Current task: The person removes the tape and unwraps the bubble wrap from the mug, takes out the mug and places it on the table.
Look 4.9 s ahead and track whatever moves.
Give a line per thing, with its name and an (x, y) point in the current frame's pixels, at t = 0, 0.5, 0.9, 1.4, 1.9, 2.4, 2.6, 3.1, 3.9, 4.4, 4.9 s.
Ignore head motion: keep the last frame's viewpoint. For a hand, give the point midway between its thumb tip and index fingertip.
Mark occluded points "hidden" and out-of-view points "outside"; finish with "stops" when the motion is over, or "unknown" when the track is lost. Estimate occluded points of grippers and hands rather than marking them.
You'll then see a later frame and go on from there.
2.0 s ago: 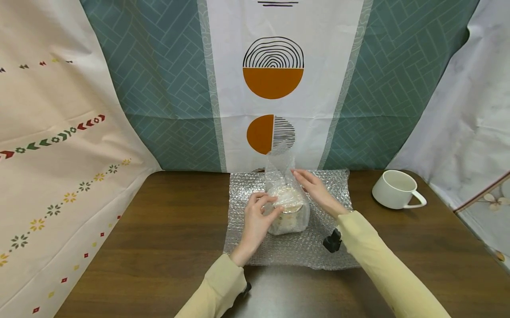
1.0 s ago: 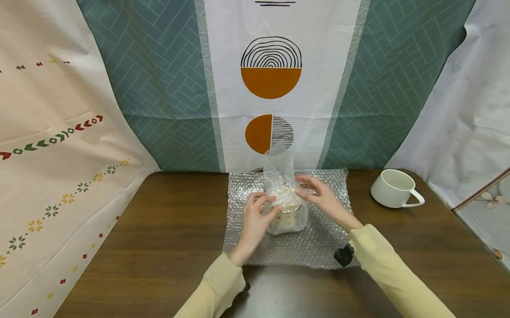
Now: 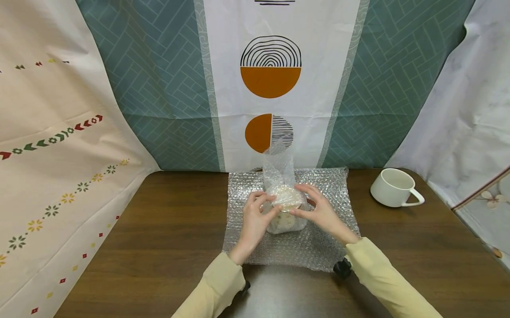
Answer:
clear bubble wrap sheet: (283, 199) (283, 199) (283, 198) (282, 198) (278, 199) (275, 199) stops
left hand: (277, 203) (277, 202) (276, 201) (266, 196) (246, 195) (233, 199) (231, 199) (224, 211) (219, 210) (216, 206) (221, 198)

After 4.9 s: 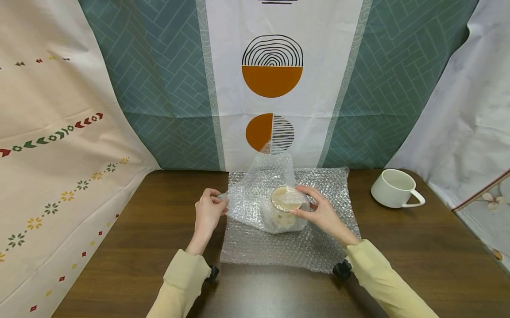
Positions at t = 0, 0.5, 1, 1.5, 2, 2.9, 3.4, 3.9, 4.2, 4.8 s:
left hand: (221, 197) (234, 193) (258, 197) (273, 200) stops

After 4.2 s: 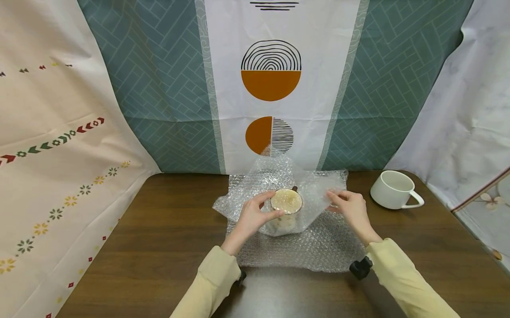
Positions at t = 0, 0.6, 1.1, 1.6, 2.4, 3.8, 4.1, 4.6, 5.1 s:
right hand: (326, 193) (335, 202) (335, 207) (334, 206) (313, 198) (292, 187) stops

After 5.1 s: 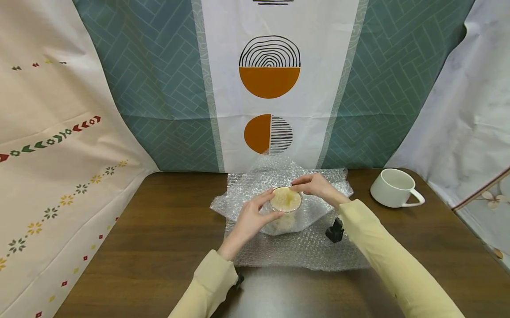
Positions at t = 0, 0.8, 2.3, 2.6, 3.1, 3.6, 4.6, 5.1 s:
clear bubble wrap sheet: (281, 201) (281, 202) (281, 202) (281, 204) (281, 209) (281, 212) (281, 217) (280, 218)
left hand: (277, 203) (278, 206) (271, 211) (272, 220) (274, 237) (278, 246) (282, 254) (278, 258)

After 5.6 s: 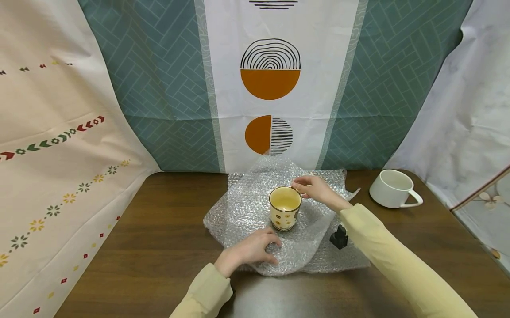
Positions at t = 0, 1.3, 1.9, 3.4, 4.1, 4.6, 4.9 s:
yellow patterned mug: (285, 208) (285, 209) (284, 209) (301, 198) (339, 186) (369, 182) (384, 184)
right hand: (291, 183) (288, 200) (285, 201) (301, 191) (342, 178) (375, 175) (392, 177)

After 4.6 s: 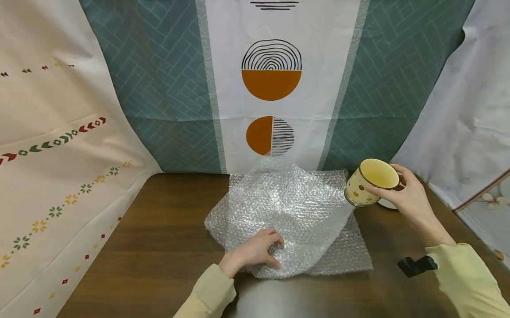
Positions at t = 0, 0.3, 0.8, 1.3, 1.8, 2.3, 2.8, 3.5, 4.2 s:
yellow patterned mug: (371, 183) (386, 184) (396, 200) (399, 208) (398, 210) stops
right hand: (377, 176) (394, 178) (405, 195) (406, 202) (405, 204) (402, 207) (400, 207) (404, 205) (403, 195)

